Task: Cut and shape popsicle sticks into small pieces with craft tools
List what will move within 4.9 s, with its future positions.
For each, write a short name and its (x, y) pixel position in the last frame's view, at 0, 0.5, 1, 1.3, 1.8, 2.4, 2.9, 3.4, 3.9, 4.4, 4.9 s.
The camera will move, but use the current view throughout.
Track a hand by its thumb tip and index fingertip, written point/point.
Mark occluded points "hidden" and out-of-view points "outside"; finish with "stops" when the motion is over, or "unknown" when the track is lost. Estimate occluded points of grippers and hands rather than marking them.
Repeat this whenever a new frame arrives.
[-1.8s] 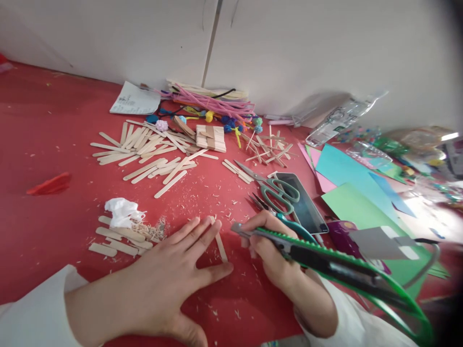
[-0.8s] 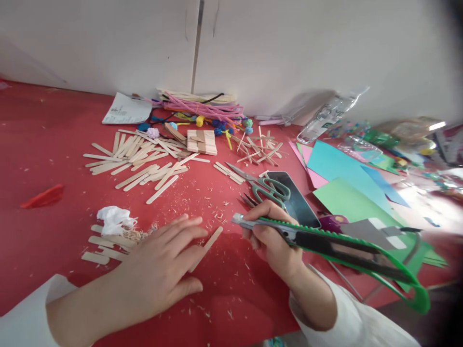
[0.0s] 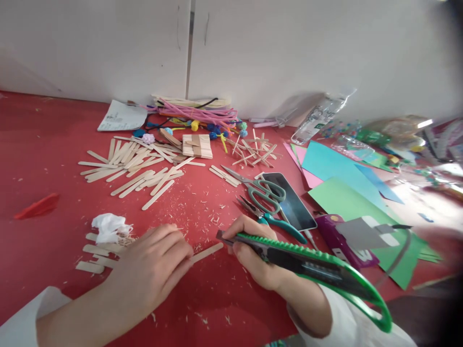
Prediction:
green and black utility knife: (304, 262) (291, 259) (293, 263) (289, 264) (292, 270) (290, 265) (290, 268) (295, 272) (289, 278) stops
wooden popsicle stick: (203, 254) (196, 259) (197, 265) (198, 264) (196, 267) (204, 263) (192, 264) (201, 261) (199, 258) (199, 257) (203, 266)
left hand: (189, 253)/(186, 260) (193, 260)/(183, 268) (191, 261)/(194, 261) (194, 266)/(195, 273) (196, 268)/(188, 277) (196, 341)/(210, 272) (186, 274)/(195, 262) (190, 257)/(186, 266) (188, 253)/(186, 264) (193, 251)/(188, 265) (185, 248)/(193, 262)
right hand: (235, 244)/(228, 244) (230, 256)/(222, 256) (228, 258)/(221, 260) (227, 260)/(219, 261) (229, 263)/(223, 262) (228, 257)/(222, 256) (226, 257)/(218, 255) (227, 258)/(222, 257) (225, 265)/(217, 263) stops

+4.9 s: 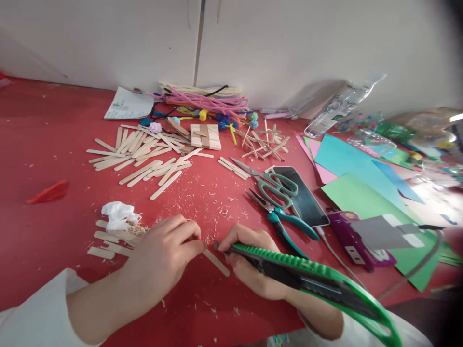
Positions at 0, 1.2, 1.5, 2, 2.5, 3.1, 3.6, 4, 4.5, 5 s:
green and black utility knife: (305, 276) (305, 275) (305, 274) (305, 279) (301, 283) (322, 271) (307, 267) (302, 271) (302, 275) (295, 287)
wooden popsicle stick: (212, 257) (214, 246) (213, 245) (214, 246) (213, 246) (209, 255) (207, 245) stops
left hand: (194, 238)/(201, 252) outside/(223, 260) outside/(223, 258) outside/(224, 258) outside/(222, 263) (192, 237)/(195, 242) (202, 248)/(200, 251) (199, 245)/(195, 258) (196, 252)/(197, 264) (192, 253)/(201, 258)
right hand: (232, 256)/(228, 257) (235, 257)/(230, 259) (235, 256)/(230, 258) (234, 259)/(228, 259) (234, 259)/(228, 259) (242, 245)/(236, 245) (235, 249)/(229, 249) (232, 251)/(227, 250) (232, 252)/(226, 251) (228, 260)/(227, 256)

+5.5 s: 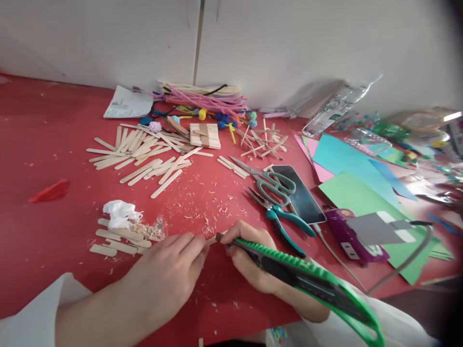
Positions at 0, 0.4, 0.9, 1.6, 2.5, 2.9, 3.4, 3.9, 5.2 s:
green and black utility knife: (300, 275) (297, 274) (290, 282) (297, 271) (288, 290) (307, 268) (295, 263) stops
wooden popsicle stick: (209, 243) (208, 242) (209, 242) (209, 242) (209, 242) (208, 243) (211, 240) (216, 244) (218, 246)
left hand: (190, 255)/(202, 254) (191, 253)/(203, 253) (190, 254)/(200, 259) (185, 258)/(200, 257) (187, 258)/(200, 260) (184, 257)/(203, 251) (196, 260)/(205, 262) (211, 312)/(215, 247) (217, 345)/(222, 254)
right hand: (233, 247)/(228, 247) (232, 247)/(227, 249) (227, 252)/(225, 254) (231, 248)/(226, 248) (227, 257)/(228, 258) (234, 245)/(229, 248) (231, 245)/(226, 247) (233, 241)/(229, 244) (231, 241)/(231, 246)

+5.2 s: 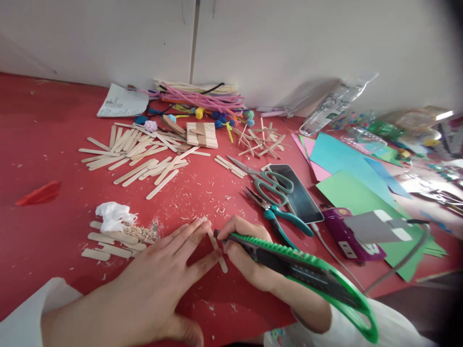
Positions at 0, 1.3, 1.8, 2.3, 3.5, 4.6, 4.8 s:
green and black utility knife: (295, 266) (291, 257) (298, 266) (292, 273) (291, 257) (306, 246) (304, 245)
wooden popsicle stick: (216, 248) (215, 246) (216, 247) (217, 248) (216, 247) (207, 239) (207, 236)
left hand: outside/(220, 256) outside/(222, 262) outside/(222, 262) outside/(224, 261) outside/(226, 260) (217, 297)/(206, 233) (213, 265)/(206, 235)
right hand: (228, 243)/(229, 249) (231, 243)/(228, 246) (230, 243)/(229, 249) (226, 246)/(225, 252) (224, 245)/(225, 252) (238, 232)/(233, 235) (238, 234)/(233, 238)

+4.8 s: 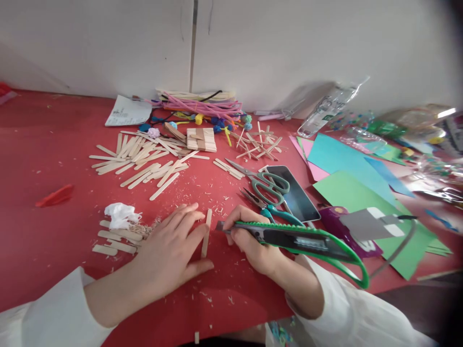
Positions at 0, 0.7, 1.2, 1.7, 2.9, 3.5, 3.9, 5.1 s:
green and black utility knife: (292, 239) (287, 257) (288, 263) (287, 263) (287, 265) (283, 275) (295, 237) (292, 235)
wooden popsicle stick: (206, 234) (202, 240) (203, 240) (205, 239) (205, 239) (205, 239) (203, 233) (213, 242)
left hand: (211, 260)/(205, 233) (194, 237)/(193, 247) (198, 238)/(196, 249) (196, 240)/(193, 254) (194, 246)/(197, 252) (194, 245)/(197, 252) (193, 243)/(200, 245) (206, 329)/(219, 248)
right hand: (233, 230)/(228, 234) (226, 243)/(222, 246) (225, 245)/(220, 248) (225, 245)/(220, 248) (226, 246)/(222, 251) (223, 249)/(223, 257) (233, 222)/(230, 226) (229, 221)/(231, 232)

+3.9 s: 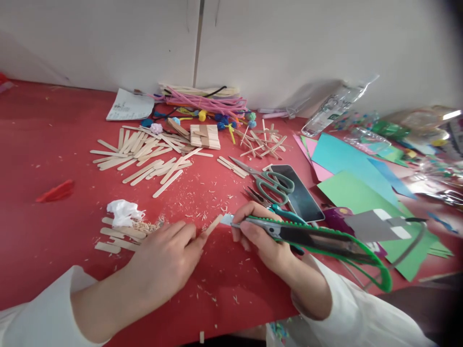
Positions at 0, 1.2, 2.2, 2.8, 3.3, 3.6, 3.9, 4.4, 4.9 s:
green and black utility knife: (305, 238) (302, 235) (297, 262) (293, 260) (288, 263) (296, 265) (294, 263) (287, 278) (297, 257)
wooden popsicle stick: (208, 231) (218, 241) stops
left hand: (199, 242)/(204, 243) (212, 328)/(224, 247) (215, 330)/(224, 248) (212, 331)/(225, 248) (217, 332)/(224, 249) (219, 334)/(223, 250) (218, 334)/(223, 250) (218, 338)/(223, 250) (218, 338)/(224, 250)
right hand: (240, 221)/(236, 225) (236, 220)/(237, 231) (229, 232)/(226, 242) (227, 233)/(225, 241) (224, 235)/(223, 244) (229, 233)/(228, 244) (228, 233)/(226, 245) (223, 238)/(222, 246) (228, 231)/(228, 245)

